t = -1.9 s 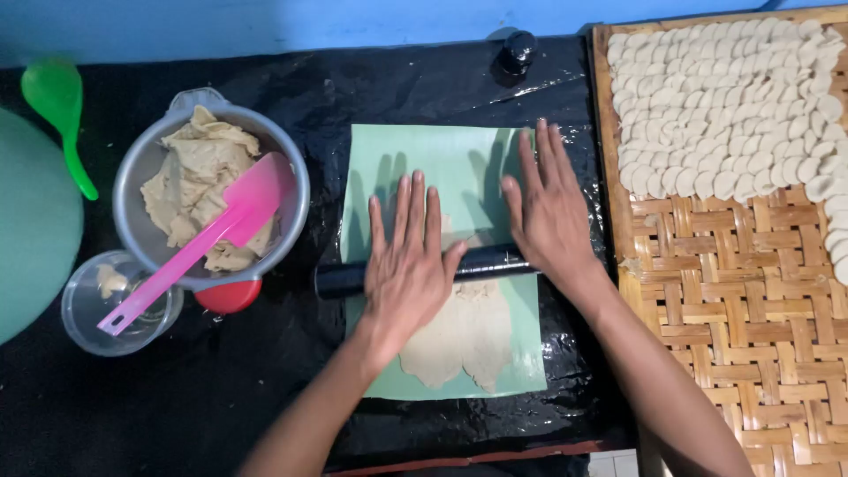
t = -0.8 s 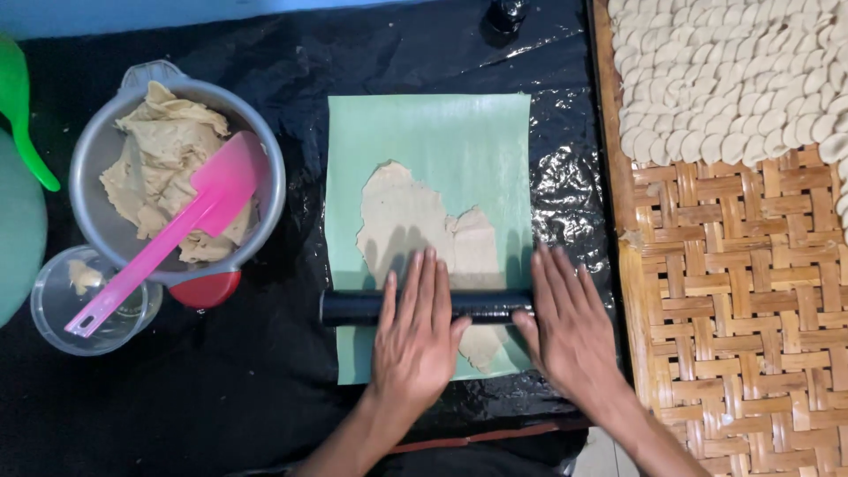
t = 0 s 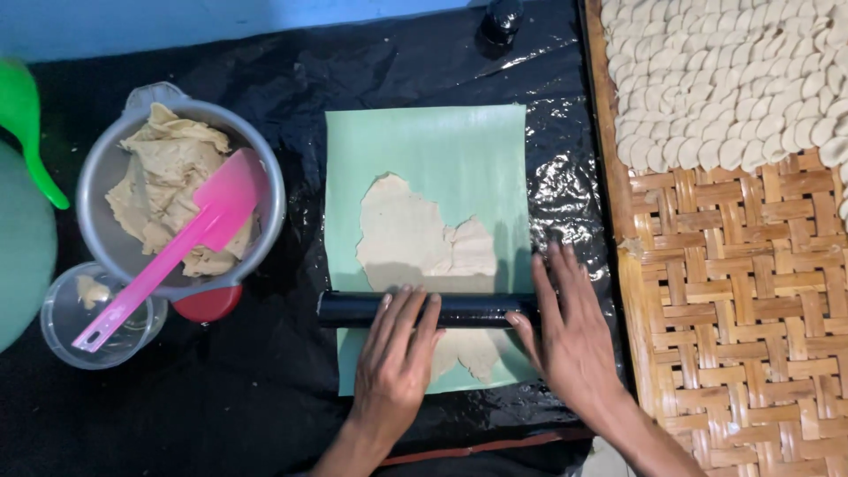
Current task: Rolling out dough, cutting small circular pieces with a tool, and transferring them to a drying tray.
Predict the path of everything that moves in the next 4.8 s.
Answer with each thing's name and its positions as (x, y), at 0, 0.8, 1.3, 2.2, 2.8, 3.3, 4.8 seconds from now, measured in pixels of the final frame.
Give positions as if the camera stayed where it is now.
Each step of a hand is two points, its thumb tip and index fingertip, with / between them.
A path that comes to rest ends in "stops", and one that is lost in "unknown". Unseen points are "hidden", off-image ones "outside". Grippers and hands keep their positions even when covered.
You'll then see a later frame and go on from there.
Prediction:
black rolling pin: (445, 310) (448, 240) (454, 277) (437, 187) (441, 224) (453, 272) (448, 186)
left hand: (441, 336)/(433, 298) (457, 190)/(412, 131) (432, 302)/(427, 273) (428, 101)/(383, 56) (441, 251)/(428, 204) (447, 296)/(430, 246) (424, 213)/(410, 169)
right hand: (511, 315)/(544, 254) (491, 167)/(511, 115) (502, 296)/(524, 251) (465, 90)/(475, 79) (500, 162)/(497, 142) (496, 282)/(509, 229) (507, 78)/(505, 69)

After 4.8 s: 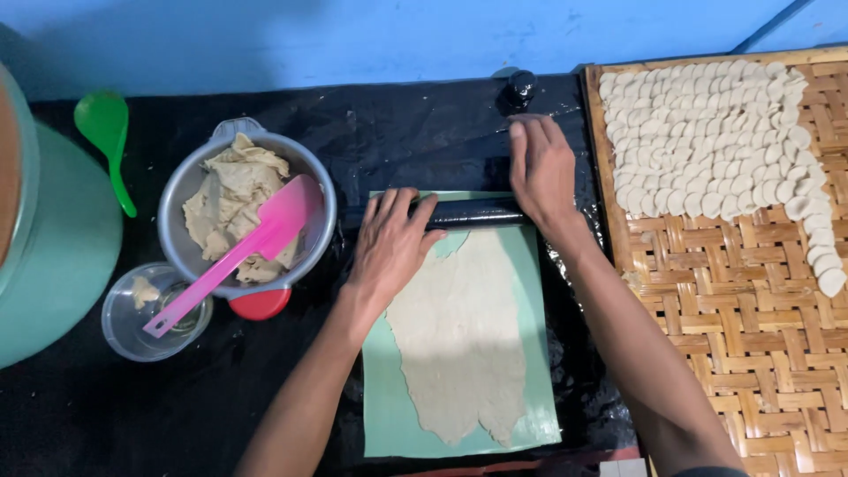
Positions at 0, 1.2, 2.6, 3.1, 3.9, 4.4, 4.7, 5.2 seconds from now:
black rolling pin: (464, 213) (455, 224) (455, 224) (455, 224) (455, 224) (447, 204) stops
pink spatula: (246, 246) (182, 243) (216, 231) (256, 183) (261, 266) (387, 308) (400, 302) (396, 305)
small dab of dough: hidden hidden hidden hidden (318, 201) (420, 248) (440, 242) (441, 249)
left hand: (442, 235)/(433, 197) (174, 234)/(180, 248) (230, 224)/(234, 235) (301, 180)/(299, 183) (257, 251)/(249, 264) (379, 329)/(380, 301) (396, 337)/(400, 281) (392, 351)/(403, 285)
right hand: (516, 126)/(514, 121) (325, 198)/(335, 158) (326, 202)/(333, 155) (332, 215)/(329, 150) (397, 208)/(401, 166) (491, 183)/(494, 151) (489, 165)/(492, 140) (493, 163)/(494, 141)

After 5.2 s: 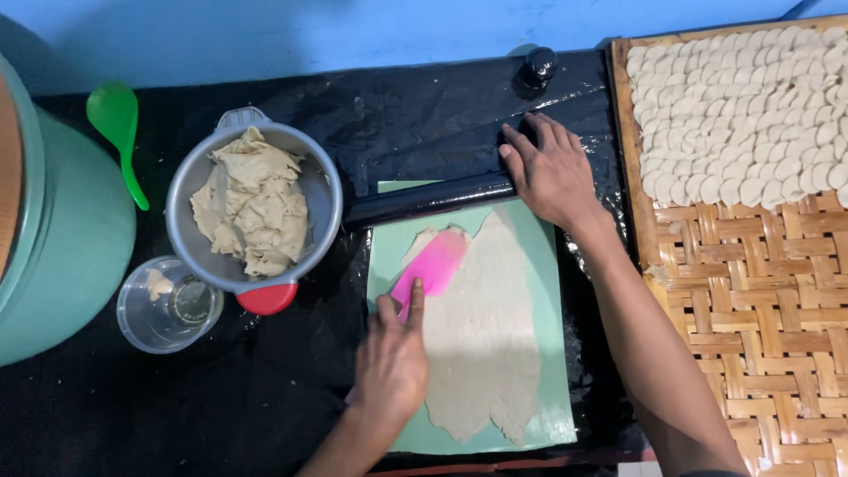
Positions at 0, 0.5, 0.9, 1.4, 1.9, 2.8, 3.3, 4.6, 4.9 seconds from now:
black rolling pin: (453, 193) (458, 198) (458, 206) (470, 181) (467, 265) (473, 234) (465, 295) (476, 263) (477, 234)
pink spatula: (405, 299) (262, 259) (258, 248) stops
light green plastic mat: (466, 311) (466, 311) (466, 311) (469, 311) (485, 332) stops
flattened dough sheet: (473, 326) (473, 326) (473, 326) (469, 327) (486, 339) stops
left hand: (403, 346)/(413, 279) (284, 296)/(269, 244) (420, 257)/(414, 213) (424, 236)/(406, 199) (423, 302)/(414, 261) (456, 246)/(439, 202) (444, 323)/(442, 280) (453, 266)/(430, 215) (456, 200)/(424, 150)
right hand: (506, 150)/(509, 126) (499, 164)/(507, 141) (494, 213)/(515, 177) (546, 194)/(561, 192) (618, 184)/(609, 171) (501, 172)/(517, 132) (495, 287)/(511, 242) (494, 255)/(512, 204) (495, 184)/(508, 142)

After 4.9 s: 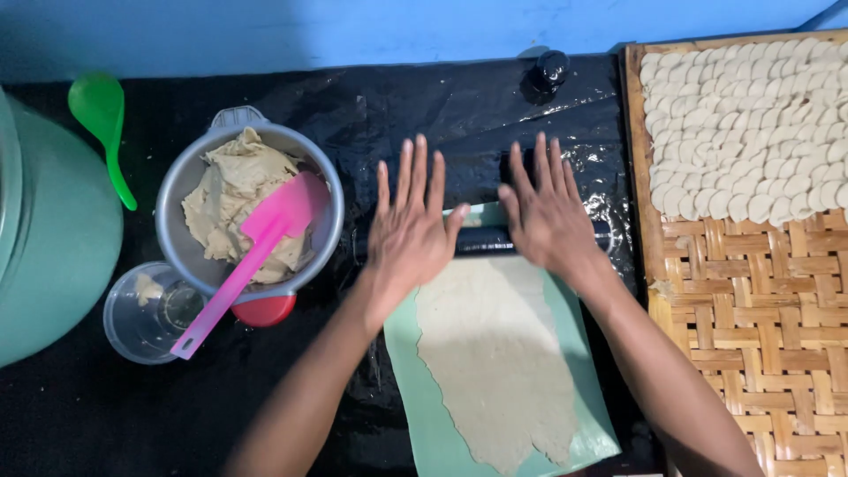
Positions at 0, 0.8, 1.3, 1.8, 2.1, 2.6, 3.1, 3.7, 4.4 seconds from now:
black rolling pin: (485, 240) (488, 195) (484, 220) (484, 213) (496, 232) (491, 221) (513, 264) (521, 256) (498, 224)
light green plastic mat: (489, 337) (489, 337) (489, 337) (489, 337) (489, 337) (489, 337) (489, 337) (489, 337) (467, 300)
flattened dough sheet: (493, 348) (493, 348) (493, 348) (493, 348) (493, 348) (493, 348) (493, 348) (493, 348) (472, 308)
left hand: (464, 206)/(433, 152) (451, 224)/(446, 181) (431, 279)/(455, 225) (452, 209)/(413, 168) (477, 266)/(441, 217) (465, 223)/(425, 181) (491, 327)/(477, 277) (486, 271)/(445, 225) (447, 241)/(455, 207)
right hand: (505, 189)/(519, 145) (541, 130)/(549, 144) (528, 217)/(540, 163) (519, 172)/(524, 133) (543, 216)/(555, 163) (521, 181)/(531, 140) (567, 265)/(573, 216) (534, 226)/(544, 177) (526, 178)/(524, 167)

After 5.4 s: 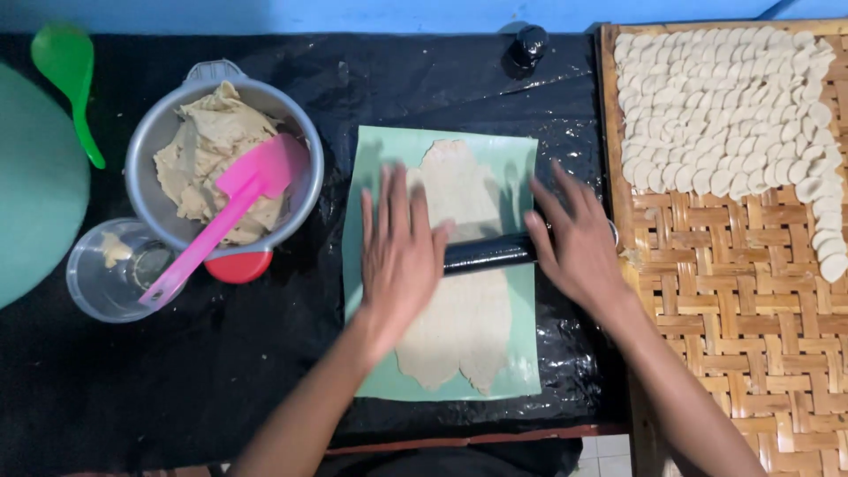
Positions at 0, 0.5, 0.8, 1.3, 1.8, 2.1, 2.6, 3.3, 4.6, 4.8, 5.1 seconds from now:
black rolling pin: (493, 253) (499, 288) (479, 246) (358, 203) (345, 223) stops
pink spatula: (233, 211) (233, 211) (233, 211) (233, 211) (243, 206) (222, 203) (187, 222) (238, 185) (395, 201) (406, 196) (407, 207)
light green plastic mat: (444, 262) (444, 262) (444, 262) (469, 260) (493, 253) stops
flattened dough sheet: (448, 268) (448, 268) (448, 268) (469, 268) (492, 259) stops
gray bowl of dough: (224, 166) (224, 166) (224, 166) (224, 166) (224, 166) (226, 168) (223, 177) (234, 178) (253, 176) stops
left hand: (451, 231)/(418, 195) (464, 321)/(445, 279) (431, 310)/(412, 270) (352, 281)/(317, 259) (266, 215)/(239, 193) (218, 207)/(208, 192) (189, 221)/(180, 212) (273, 182)/(269, 180) (390, 230)/(393, 188) (403, 223)/(411, 169) (407, 231)/(415, 180)
right hand: (530, 222)/(536, 185) (532, 275)/(546, 220) (627, 187)/(640, 154) (563, 153)/(563, 145) (473, 148)/(476, 123) (319, 170)/(332, 137) (303, 197)/(320, 171) (311, 203)/(315, 159) (580, 144)/(578, 123) (582, 155)/(578, 131) (577, 152)/(579, 135)

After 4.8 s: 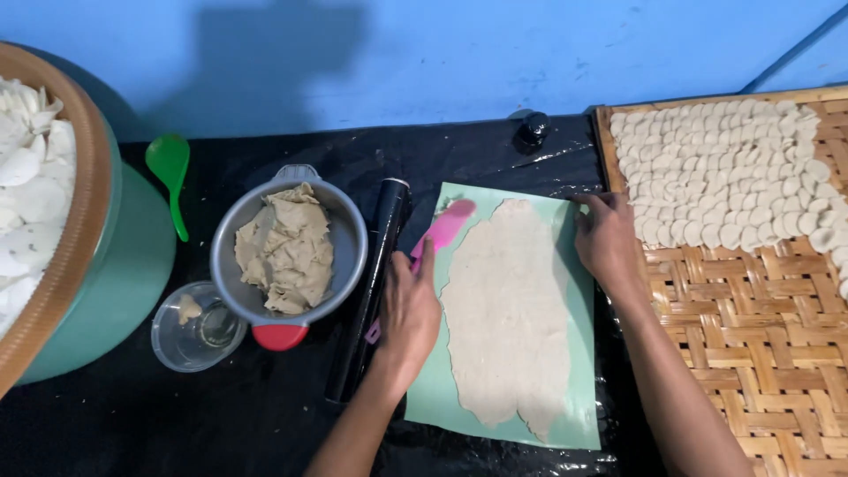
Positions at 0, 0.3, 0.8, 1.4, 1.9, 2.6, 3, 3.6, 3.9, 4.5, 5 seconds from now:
black rolling pin: (368, 288) (368, 288) (368, 288) (368, 288) (368, 288) (376, 280) (369, 274) (477, 253) (478, 254) (474, 294) (492, 249)
pink spatula: (419, 262) (421, 272) (409, 267) (418, 267) (428, 280) (269, 286) stops
light green plastic mat: (507, 314) (507, 314) (507, 314) (507, 314) (507, 314) (514, 328) (529, 341) (521, 345) stops
flattened dough sheet: (507, 319) (507, 319) (507, 319) (507, 319) (507, 319) (514, 332) (529, 345) (522, 348) stops
small dab of dough: (458, 209) (456, 219) (460, 225) (460, 225) (465, 227) (449, 260) (449, 260) (449, 260) (449, 260) (449, 260) hidden
left hand: (417, 288)/(422, 238) (421, 295)/(427, 247) (403, 295)/(398, 254) (412, 294)/(408, 252) (425, 312)/(431, 263) (382, 330)/(364, 311) (365, 325)/(334, 285) (432, 262)/(457, 234) (447, 243)/(424, 203) (423, 324)/(418, 278) (460, 227)/(438, 187)
right hand: (583, 217)/(577, 197) (579, 215)/(579, 199) (580, 215)/(579, 198) (579, 216)/(577, 199) (582, 218)/(576, 200) (579, 211)/(578, 216) (577, 217)/(586, 211) (509, 221)/(532, 185) (514, 227)/(536, 186) (508, 327)/(524, 278) (527, 212)/(545, 178)

